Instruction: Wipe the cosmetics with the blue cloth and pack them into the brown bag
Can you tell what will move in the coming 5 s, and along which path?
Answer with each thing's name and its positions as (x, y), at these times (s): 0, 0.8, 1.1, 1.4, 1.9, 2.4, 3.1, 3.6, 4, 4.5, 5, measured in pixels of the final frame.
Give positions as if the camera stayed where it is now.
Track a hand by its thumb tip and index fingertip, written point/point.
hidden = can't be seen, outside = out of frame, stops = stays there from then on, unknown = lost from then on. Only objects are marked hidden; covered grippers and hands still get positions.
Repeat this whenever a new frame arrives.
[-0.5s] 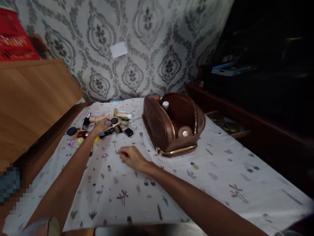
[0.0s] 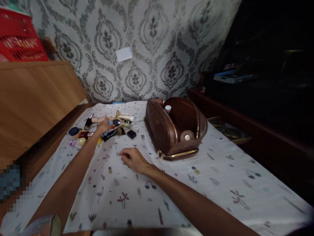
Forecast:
blue cloth: (108, 125) (104, 128) (111, 146) (109, 141) (118, 139) (121, 140) (119, 150) (120, 148) (119, 143) (124, 143) (122, 145)
square gold compact with black center: (117, 123) (116, 124) (126, 141) (125, 144) (126, 147) (127, 147) (128, 147) (130, 145) (128, 142) (129, 144) (128, 146)
right hand: (123, 157)/(116, 157) (127, 144)/(128, 137) (127, 143)/(130, 144) (125, 146)/(131, 148) (123, 150)/(127, 147) (123, 147)/(125, 142) (126, 145)/(129, 140) (127, 143)/(131, 138) (126, 143)/(131, 139) (124, 147)/(128, 139) (130, 141)/(129, 138)

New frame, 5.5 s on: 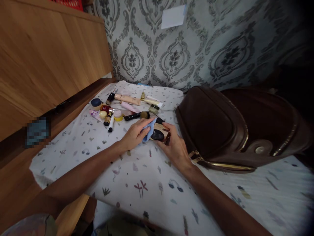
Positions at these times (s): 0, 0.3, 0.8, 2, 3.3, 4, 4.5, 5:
blue cloth: (149, 130) (149, 130) (149, 130) (143, 135) stops
left hand: (150, 128)/(156, 119) (150, 128)/(157, 119) (150, 128)/(156, 118) (151, 127)/(152, 123) (151, 128)/(153, 125) (152, 128)/(154, 125) (150, 127)/(152, 124) (152, 129)/(155, 126)
right hand: (156, 139)/(161, 124) (160, 132)/(161, 127) (164, 130)/(160, 127) (161, 134)/(167, 125) (171, 129)/(166, 128) (161, 135)/(164, 129) (173, 128)/(165, 127) (158, 138)/(163, 128)

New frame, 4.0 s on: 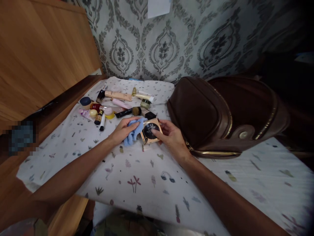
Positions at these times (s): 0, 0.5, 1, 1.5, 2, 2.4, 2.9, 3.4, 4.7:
blue cloth: (133, 131) (133, 131) (134, 132) (135, 131) (137, 130) (134, 129) (132, 127) (137, 129) (149, 131)
square gold compact with black center: (151, 130) (151, 131) (153, 133) (152, 131) (155, 126) (153, 123) (149, 125) (156, 119) (157, 124)
left hand: (141, 122)/(145, 120) (140, 122)/(143, 119) (142, 124)/(145, 121) (141, 121)/(145, 119) (143, 122)/(146, 113) (140, 120)/(142, 119) (137, 116)/(138, 118) (145, 126)/(146, 113) (146, 132)/(155, 116)
right hand: (151, 129)/(155, 122) (162, 121)/(156, 120) (149, 133)/(153, 121) (158, 123)/(156, 124) (159, 121)/(160, 124) (157, 124)/(159, 124) (156, 123)/(154, 127) (157, 123)/(160, 123) (162, 122)/(156, 121)

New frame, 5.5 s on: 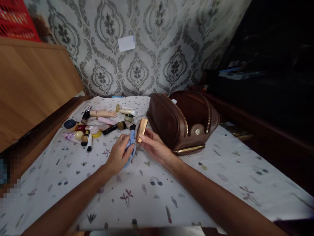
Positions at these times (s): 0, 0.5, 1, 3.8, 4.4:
blue cloth: (131, 146) (125, 154) hidden (158, 156) (130, 145)
square gold compact with black center: (142, 130) (129, 128) (169, 120) (179, 110) hidden
left hand: (133, 144)/(135, 141) (130, 138)/(128, 135) unknown
right hand: (139, 136)/(139, 130) (139, 133)/(143, 123) (213, 121)/(191, 125) (184, 106)/(181, 108) (138, 134)/(144, 141)

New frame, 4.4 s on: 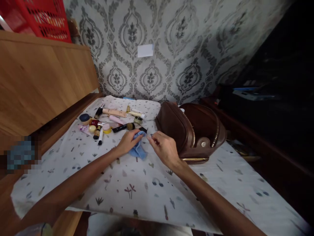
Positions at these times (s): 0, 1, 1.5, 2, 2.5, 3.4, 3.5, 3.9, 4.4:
blue cloth: (139, 146) (123, 143) (123, 142) (125, 141) (124, 140) (140, 134) (141, 135) (136, 136) (134, 138)
foundation bottle with black cap: (140, 128) (140, 128) (140, 128) (138, 129) (139, 135) (142, 135) (143, 136) (146, 141) (145, 140)
small dark jar with bronze end: (130, 127) (129, 129) (127, 132) (126, 132) (126, 131) hidden hidden hidden hidden
left hand: (143, 135)/(141, 138) (124, 130)/(125, 133) (125, 132)/(126, 129) (126, 133)/(126, 128) (123, 133)/(124, 128) (137, 137)/(140, 130) (139, 139)/(145, 132) (134, 141)/(141, 133) (133, 142)/(139, 131)
right hand: (148, 136)/(152, 144) (131, 133)/(127, 126) (129, 134)/(128, 127) (139, 132)/(139, 127) (139, 139)/(141, 131) (140, 138)/(141, 129) (141, 138)/(141, 129) (146, 144)/(147, 139) (145, 143)/(147, 139)

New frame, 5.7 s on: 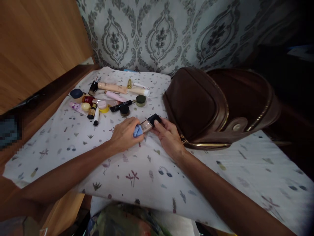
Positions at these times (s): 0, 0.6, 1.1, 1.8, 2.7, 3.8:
blue cloth: (138, 131) (135, 129) (134, 127) (143, 144) (133, 130) (149, 139)
foundation bottle with black cap: (150, 123) (152, 123) (148, 134) (153, 130) (149, 134) (153, 130)
left hand: (141, 133)/(138, 128) (138, 121)/(139, 116) (138, 120)/(136, 118) (151, 141)/(155, 142) (137, 119)/(138, 118) (150, 140)/(155, 141)
right hand: (154, 119)/(153, 118) (158, 116)/(160, 113) (148, 121)/(146, 118) (154, 118)/(153, 121) (148, 121)/(145, 121) (153, 117)/(153, 122)

